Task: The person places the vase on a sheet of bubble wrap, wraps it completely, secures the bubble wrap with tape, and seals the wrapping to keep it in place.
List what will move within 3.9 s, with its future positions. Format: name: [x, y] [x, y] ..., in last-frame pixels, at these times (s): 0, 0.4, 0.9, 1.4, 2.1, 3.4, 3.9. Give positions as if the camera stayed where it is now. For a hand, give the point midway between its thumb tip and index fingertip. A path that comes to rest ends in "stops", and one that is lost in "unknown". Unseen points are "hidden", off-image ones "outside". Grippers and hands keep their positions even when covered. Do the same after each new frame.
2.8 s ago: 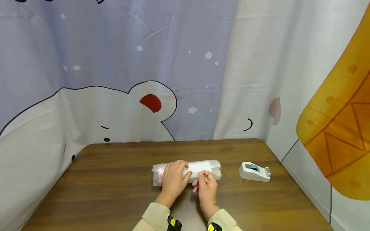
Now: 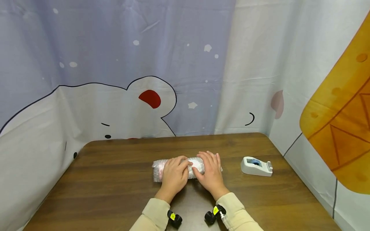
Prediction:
bubble-wrapped vase: [187, 169] [187, 169] [188, 168] [187, 167] [183, 164] [194, 155] [193, 151]
left hand: [189, 163] [189, 163] [190, 164] [188, 162] [200, 171] [191, 166] [188, 161]
right hand: [195, 162] [198, 167] [211, 158] [209, 160] [206, 165] [200, 165] [198, 161]

